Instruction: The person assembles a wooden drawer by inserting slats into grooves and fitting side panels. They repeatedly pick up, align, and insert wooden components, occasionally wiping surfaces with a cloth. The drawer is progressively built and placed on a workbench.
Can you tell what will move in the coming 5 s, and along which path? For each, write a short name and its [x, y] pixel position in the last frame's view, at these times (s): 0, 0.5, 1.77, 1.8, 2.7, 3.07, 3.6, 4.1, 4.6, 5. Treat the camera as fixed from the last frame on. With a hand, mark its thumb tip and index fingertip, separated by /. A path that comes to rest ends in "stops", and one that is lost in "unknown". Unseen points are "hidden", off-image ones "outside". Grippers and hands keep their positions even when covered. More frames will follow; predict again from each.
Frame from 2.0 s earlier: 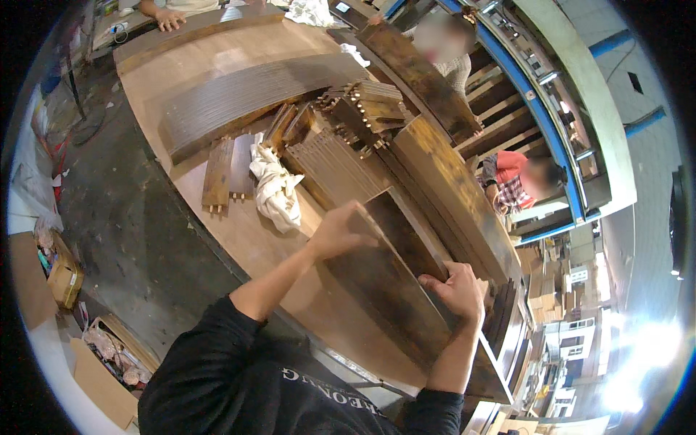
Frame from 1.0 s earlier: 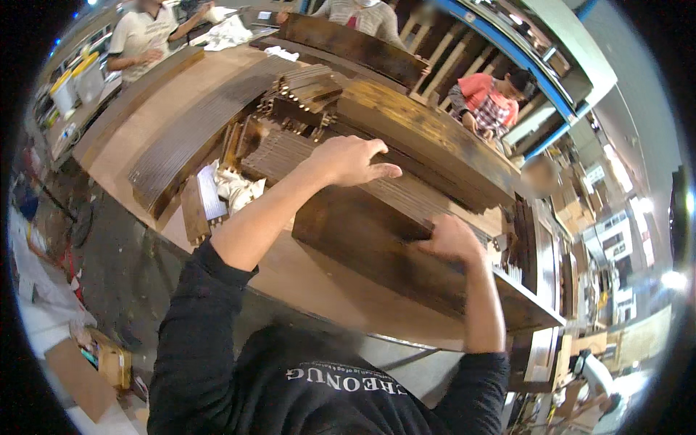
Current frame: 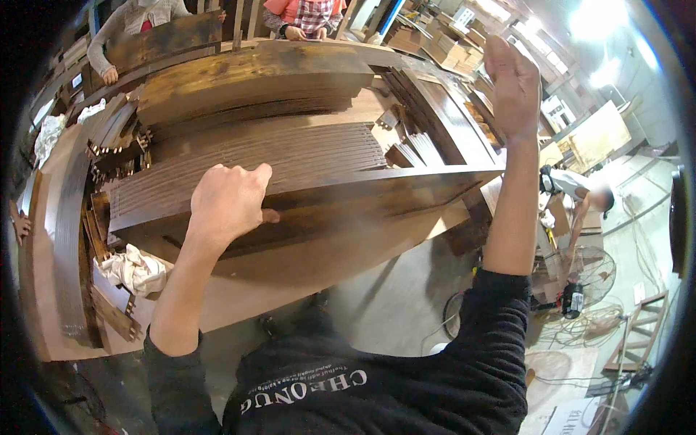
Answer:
long dark wooden framed panel: [310, 217] [305, 221] [281, 226] [286, 229] [325, 278] [338, 269] [418, 212] [390, 220] [423, 223] [440, 176]
left hand: [270, 219]/[254, 184] [277, 222]/[264, 184] [178, 140]/[154, 112] [185, 153]/[158, 125] [283, 278]/[274, 242] [314, 255]/[299, 216] [361, 221]/[347, 184] [367, 225]/[351, 195] [439, 214]/[433, 196] [448, 184]/[447, 152]
right hand: [462, 54]/[452, 52] [403, 140]/[408, 145] [424, 149]/[426, 160] [423, 149]/[425, 161] [392, 294]/[387, 288] [389, 295]/[384, 292] [340, 279]/[340, 261] [433, 231]/[444, 214] [456, 225]/[472, 202] [450, 204]/[461, 190]

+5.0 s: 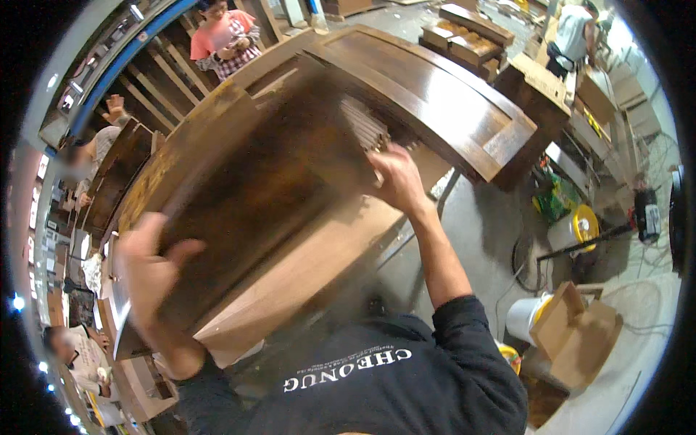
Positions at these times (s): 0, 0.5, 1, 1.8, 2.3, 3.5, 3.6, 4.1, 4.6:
long dark wooden framed panel: [248, 207] [270, 247] [219, 223] [265, 242] [266, 244] [263, 249] [269, 246] [242, 268] [205, 274]
left hand: [202, 244]/[169, 227] [296, 223]/[262, 209] [173, 249]/[149, 229] [295, 204]/[257, 187] [296, 209]/[255, 190] [293, 208]/[255, 194] [294, 207]/[256, 193] [295, 206]/[263, 196] [256, 204]/[224, 184]
right hand: [359, 188]/[363, 162] [373, 218]/[375, 189] [342, 202]/[342, 177] [366, 222]/[365, 204] [370, 217]/[366, 213] [380, 206]/[387, 202] [373, 215]/[387, 208] [384, 202]/[389, 207] [382, 175]/[377, 166]

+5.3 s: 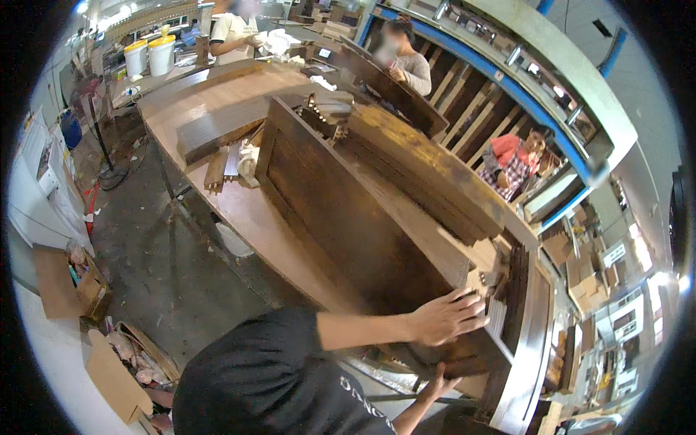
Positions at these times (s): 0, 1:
long dark wooden framed panel: [353, 239] [425, 365]
left hand: [459, 339]/[485, 317] [359, 359]/[372, 351]
right hand: [441, 365]/[463, 363] outside

